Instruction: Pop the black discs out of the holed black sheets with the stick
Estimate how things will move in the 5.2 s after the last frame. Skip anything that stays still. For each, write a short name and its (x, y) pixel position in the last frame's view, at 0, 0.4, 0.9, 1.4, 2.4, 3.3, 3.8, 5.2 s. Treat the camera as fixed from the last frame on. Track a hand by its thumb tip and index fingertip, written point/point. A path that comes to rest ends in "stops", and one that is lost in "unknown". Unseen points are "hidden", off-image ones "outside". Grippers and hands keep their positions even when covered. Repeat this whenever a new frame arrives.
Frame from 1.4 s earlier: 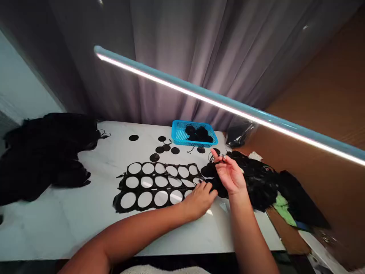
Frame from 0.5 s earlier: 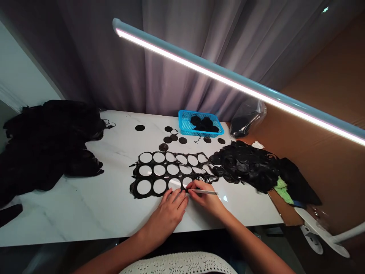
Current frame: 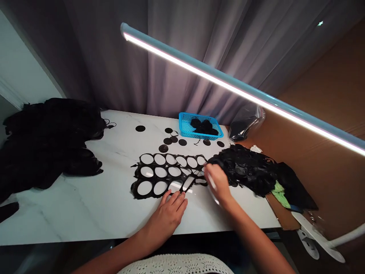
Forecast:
white stick tool: (212, 183) (208, 172) (190, 195) (187, 213) (198, 166) (213, 163) (210, 157) (189, 177)
bundle of black rings: hidden hidden hidden hidden (186, 173) (190, 169) (207, 162) (180, 168)
left hand: (181, 207)/(188, 201) (175, 216)/(187, 211) (171, 211)/(175, 199) (168, 210)/(174, 200) (171, 198)/(175, 185) (171, 198)/(175, 185) (177, 177)/(179, 175) (171, 196)/(175, 183)
right hand: (206, 172)/(205, 176) (191, 173)/(197, 177) (177, 196)/(182, 200) (180, 194)/(179, 198) (187, 166)/(190, 170) (194, 162)/(196, 167) (213, 156)/(215, 160) (176, 179)/(180, 183)

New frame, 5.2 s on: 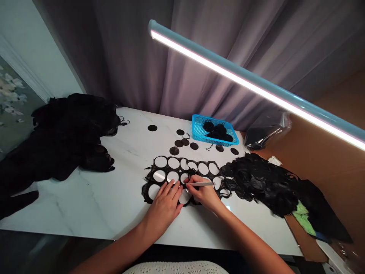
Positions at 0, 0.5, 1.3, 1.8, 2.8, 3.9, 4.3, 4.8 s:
white stick tool: (201, 184) (200, 186) (203, 164) (186, 183) (181, 206) (201, 159) (204, 153) (211, 155)
bundle of black rings: (192, 173) (191, 173) (187, 163) (174, 174) hidden (187, 166) (185, 157) (196, 159)
left hand: (180, 201)/(185, 188) (181, 201)/(185, 188) (173, 203)/(176, 187) (169, 203)/(170, 188) (169, 203)/(170, 190) (177, 194)/(183, 179) stops
right hand: (187, 184)/(191, 189) (188, 184)/(189, 189) (187, 165)/(192, 169) (174, 186)/(179, 189) (171, 191)/(171, 194) (192, 161)/(194, 162) (191, 151)/(194, 151) (196, 153)/(198, 154)

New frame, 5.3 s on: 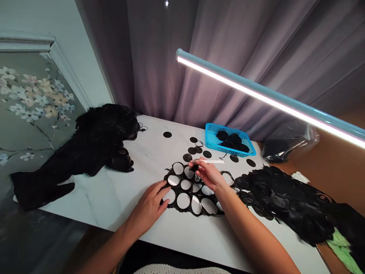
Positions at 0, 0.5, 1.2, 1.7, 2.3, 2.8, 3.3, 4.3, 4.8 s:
white stick tool: (212, 161) (188, 180) (206, 152) (211, 180) (213, 188) (218, 188) (201, 213) (218, 190) (203, 214)
bundle of black rings: (194, 167) (176, 174) (201, 144) (192, 183) (183, 192) (170, 193) (167, 208) stops
left hand: (167, 198)/(171, 188) (172, 205)/(174, 190) (172, 204)/(176, 191) (176, 223)/(185, 212) (183, 196)/(185, 172) (175, 185)/(180, 175) (176, 220)/(181, 208) (167, 222)/(179, 209) (168, 223)/(180, 210)
right hand: (194, 161)/(199, 164) (176, 185)/(180, 188) (202, 149)/(203, 155) (195, 183)/(201, 186) (193, 196)/(200, 197) (202, 188)/(204, 195) (187, 210)/(190, 214) (201, 187)/(203, 192) (196, 197)/(191, 196)

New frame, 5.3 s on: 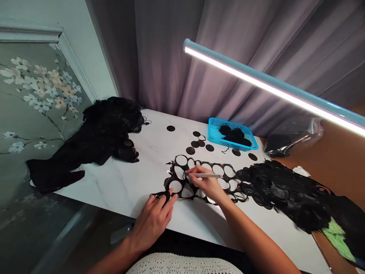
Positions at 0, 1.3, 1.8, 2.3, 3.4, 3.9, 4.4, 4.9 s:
white stick tool: (204, 175) (229, 172) (229, 165) (235, 172) (332, 186) (264, 170) (258, 180) (255, 179)
bundle of black rings: (163, 196) (159, 193) (195, 170) (190, 155) (219, 154) (242, 161) (244, 164) (242, 164)
left hand: (169, 206)/(179, 194) (161, 204)/(171, 196) (205, 168)/(203, 162) (197, 154)/(197, 153) (227, 146)/(225, 142) (238, 134)/(248, 149) (244, 141)/(249, 151) (249, 168)/(245, 152)
right hand: (191, 176)/(195, 180) (219, 161)/(216, 161) (213, 168)/(217, 171) (219, 176)/(225, 178) (303, 162)/(293, 160) (250, 160)/(235, 155) (247, 164)/(242, 157) (244, 166)/(243, 156)

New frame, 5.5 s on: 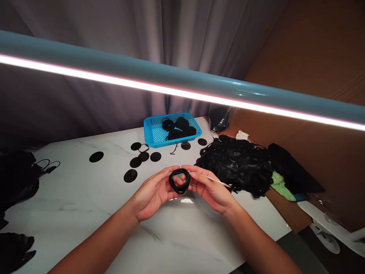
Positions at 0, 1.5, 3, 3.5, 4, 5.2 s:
white stick tool: (218, 182) (204, 192) (181, 123) (180, 125) (182, 201) (195, 177)
bundle of black rings: (180, 181) (178, 190) (174, 125) (178, 130) stops
left hand: (172, 170)/(182, 168) (160, 167)/(184, 167) (174, 176)/(177, 177) (178, 183)/(183, 182) (34, 231)/(37, 218) (124, 198)/(120, 192)
right hand: (192, 173)/(183, 168) (187, 177)/(198, 185) (175, 123)/(181, 123) (180, 119)/(183, 125) (160, 200)/(178, 188) (169, 167)/(169, 169)

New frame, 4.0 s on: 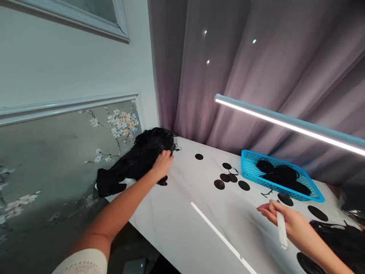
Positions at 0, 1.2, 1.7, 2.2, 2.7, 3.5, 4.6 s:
white stick tool: (281, 228) (326, 217) (341, 234) outside outside outside (359, 259)
black sheet filled with discs: hidden (233, 193) (243, 167) (224, 207) (220, 206) (220, 200) (217, 201)
left hand: (178, 165)/(179, 160) (219, 184)/(215, 178) (205, 160)/(207, 160) (189, 188)/(199, 192) (224, 167)/(222, 164) (258, 257)/(274, 248) (256, 262)/(276, 256)
right hand: (258, 207)/(274, 215) (293, 187)/(284, 190) (302, 199)/(292, 197) (286, 261)/(278, 251) (285, 241)/(281, 246) (302, 244)/(302, 250) (339, 246)/(333, 250)

